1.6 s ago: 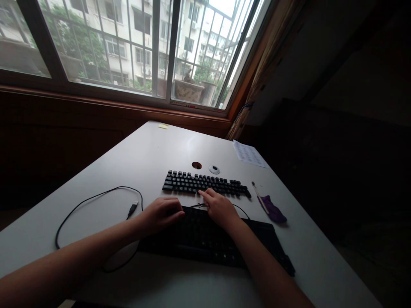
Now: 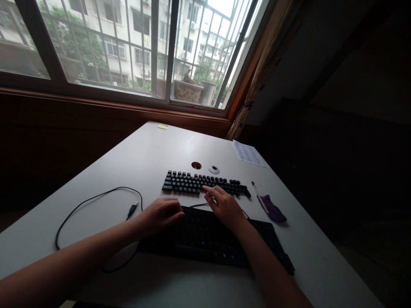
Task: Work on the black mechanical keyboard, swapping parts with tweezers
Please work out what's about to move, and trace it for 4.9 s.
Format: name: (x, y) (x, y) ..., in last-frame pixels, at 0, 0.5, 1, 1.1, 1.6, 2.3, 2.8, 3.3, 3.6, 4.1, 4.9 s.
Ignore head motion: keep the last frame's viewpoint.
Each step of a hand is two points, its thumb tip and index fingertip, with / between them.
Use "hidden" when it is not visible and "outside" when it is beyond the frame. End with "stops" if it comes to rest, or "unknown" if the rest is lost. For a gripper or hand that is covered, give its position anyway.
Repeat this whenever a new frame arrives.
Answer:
tweezer-style keycap puller: (213, 198) (249, 219) (255, 222) (254, 223) (250, 222) (236, 223) (222, 229) (215, 230) (217, 229) (226, 220) (221, 200)
left hand: (183, 215)/(180, 218) (184, 217)/(180, 220) (182, 215)/(183, 216) (182, 216)/(185, 217) (182, 221)/(192, 217) (184, 223)/(191, 218) (185, 223)/(190, 218) (185, 223)/(190, 218) (185, 222)/(190, 218) (185, 222)/(190, 218) (200, 207)/(203, 205)
right hand: (208, 198)/(203, 187) (249, 217)/(242, 215) (259, 218)/(250, 213) (256, 217)/(248, 214) (238, 221)/(238, 220) (226, 225)/(226, 224) (214, 234)/(213, 234) (205, 238)/(206, 239) (206, 236)/(207, 238) (214, 225)/(214, 226) (209, 204)/(209, 203)

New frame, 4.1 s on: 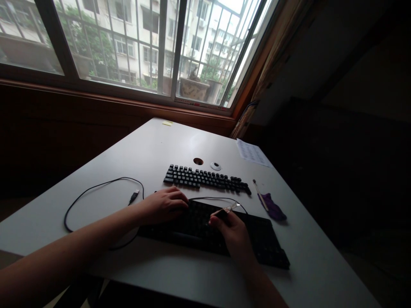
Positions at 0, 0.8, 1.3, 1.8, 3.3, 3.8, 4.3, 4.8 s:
tweezer-style keycap puller: (224, 212) (220, 192) (219, 196) (230, 195) (215, 201) (210, 190) (213, 194) (212, 194)
black keycap: hidden (201, 200) (198, 199) (190, 192) (204, 196) (205, 189) stops
left hand: (184, 212)/(190, 209) (199, 198)/(202, 197) (198, 201)/(198, 196) (191, 190)/(190, 187) (196, 201)/(200, 200) (198, 214)/(201, 217) stops
right hand: (212, 217)/(213, 218) (208, 196)/(208, 195) (209, 200)/(209, 200) (222, 194)/(222, 194) (208, 202)/(205, 196) (206, 192)/(203, 189) (208, 193)/(204, 188) (209, 195)/(203, 188)

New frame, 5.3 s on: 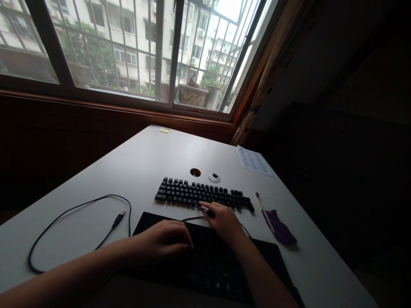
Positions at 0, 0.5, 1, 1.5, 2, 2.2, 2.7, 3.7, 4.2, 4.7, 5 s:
tweezer-style keycap puller: (209, 212) (210, 209) (235, 198) (218, 240) (212, 244) (221, 237) (207, 264) (211, 246) (213, 250) (215, 255) (216, 256)
left hand: (189, 249)/(194, 250) (189, 250)/(194, 251) (187, 263)/(194, 261) (185, 279)/(188, 275) (184, 279)/(189, 275) (183, 280)/(188, 275) (185, 278)/(188, 274) (187, 280)/(203, 276) (188, 279)/(201, 278) unknown
right hand: (206, 213)/(199, 202) (205, 209)/(201, 200) (232, 197)/(229, 198) (210, 249)/(209, 251) (204, 253)/(207, 258) (214, 242)/(215, 248) (201, 268)/(199, 270) (205, 256)/(204, 258) (201, 260)/(201, 262) (202, 262)/(202, 266) (202, 263)/(203, 267)

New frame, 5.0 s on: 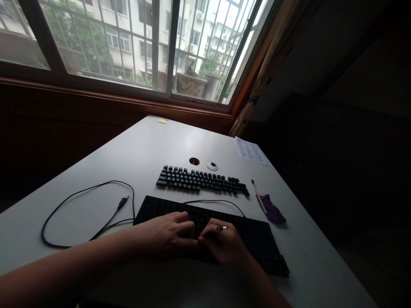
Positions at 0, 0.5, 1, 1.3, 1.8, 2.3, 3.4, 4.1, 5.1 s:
tweezer-style keycap puller: (214, 232) (212, 233) (214, 235) (217, 231) (215, 218) (213, 216) (210, 215) (210, 215) (212, 223)
left hand: (189, 251)/(202, 247) (190, 250)/(201, 245) (189, 249)/(204, 246) (190, 246)/(209, 241) (194, 236)/(200, 232) (189, 231)/(194, 219) (191, 234)/(193, 228) (191, 230)/(191, 223) (192, 230)/(193, 224)
right hand: (202, 238)/(202, 241) (202, 237)/(201, 240) (203, 238)/(202, 241) (205, 233)/(204, 237) (202, 224)/(203, 223) (200, 221)/(204, 220) (200, 219)/(199, 225) (199, 218)/(199, 225) (199, 227)/(199, 229)

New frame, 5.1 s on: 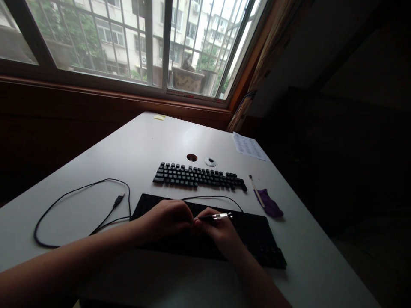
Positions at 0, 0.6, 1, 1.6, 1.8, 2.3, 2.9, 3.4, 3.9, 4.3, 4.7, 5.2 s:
tweezer-style keycap puller: (209, 218) (210, 218) (211, 217) (212, 220) (212, 220) (222, 213) (227, 211) (224, 212) (223, 213) (221, 214) (220, 215) (215, 216)
black keycap: hidden hidden (189, 222) (188, 218) (188, 222) (186, 210) (185, 211) (188, 212) (186, 209) (185, 212) (190, 213) (186, 215)
left hand: (190, 226)/(191, 220) (191, 227)/(191, 222) (190, 232)/(193, 221) (189, 226)/(191, 217) (189, 226)/(190, 217) (186, 219)/(189, 210) (186, 221)/(191, 208) (186, 218)/(191, 209) (188, 216)/(193, 208) (187, 224)/(184, 212) (188, 215)/(194, 208) (188, 224)/(186, 212)
right hand: (196, 222)/(196, 224) (195, 224)/(195, 224) (199, 220)/(200, 221) (198, 227)/(198, 226) (198, 225)/(199, 224) (213, 212)/(212, 221) (218, 205)/(211, 208) (216, 209)/(209, 212) (213, 210)/(206, 212) (211, 211)/(204, 214) (210, 211)/(203, 214) (202, 214)/(200, 217)

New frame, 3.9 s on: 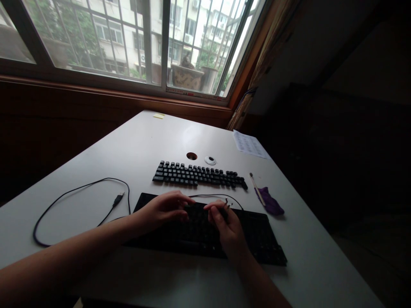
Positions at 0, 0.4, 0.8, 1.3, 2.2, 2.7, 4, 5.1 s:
tweezer-style keycap puller: (223, 211) (221, 213) (220, 213) (215, 215) (208, 218) (214, 186) (208, 186) (209, 184)
black keycap: (186, 207) (185, 211) (190, 212) (186, 214) (192, 214) (206, 186) (201, 185) (200, 184)
left hand: (187, 215)/(193, 207) (187, 223)/(184, 210) (188, 214)/(194, 207) (188, 223)/(186, 210) (188, 219)/(191, 211) (188, 237)/(196, 239) stops
right hand: (213, 209)/(206, 211) (211, 210)/(204, 212) (210, 210)/(203, 212) (202, 213)/(200, 216) (197, 219)/(195, 214) (207, 187)/(207, 186) (205, 187)/(200, 184) (204, 186)/(202, 184)

